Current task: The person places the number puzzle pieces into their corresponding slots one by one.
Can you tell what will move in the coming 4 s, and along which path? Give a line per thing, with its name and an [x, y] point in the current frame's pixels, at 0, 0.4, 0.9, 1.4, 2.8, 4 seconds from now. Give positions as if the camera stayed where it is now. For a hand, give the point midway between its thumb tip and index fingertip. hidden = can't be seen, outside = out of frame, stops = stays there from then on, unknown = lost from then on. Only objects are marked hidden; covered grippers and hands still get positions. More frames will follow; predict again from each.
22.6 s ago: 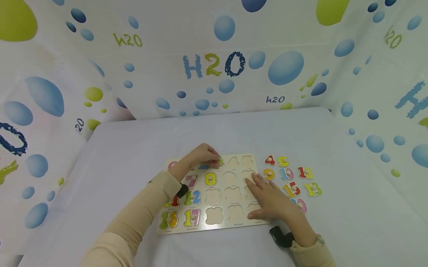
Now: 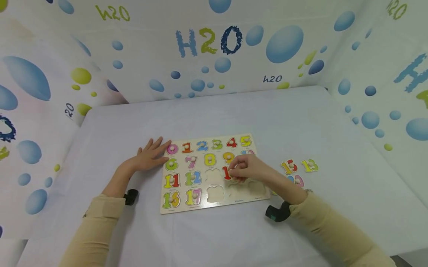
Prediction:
red and yellow number 18 piece: [229, 173] [215, 192] stops
yellow and green number 19 piece: [276, 187] [276, 187] [276, 187] [276, 187] [247, 181] [236, 191]
right hand: [225, 173] [210, 191] [210, 194] [234, 173] [242, 182] [238, 181]

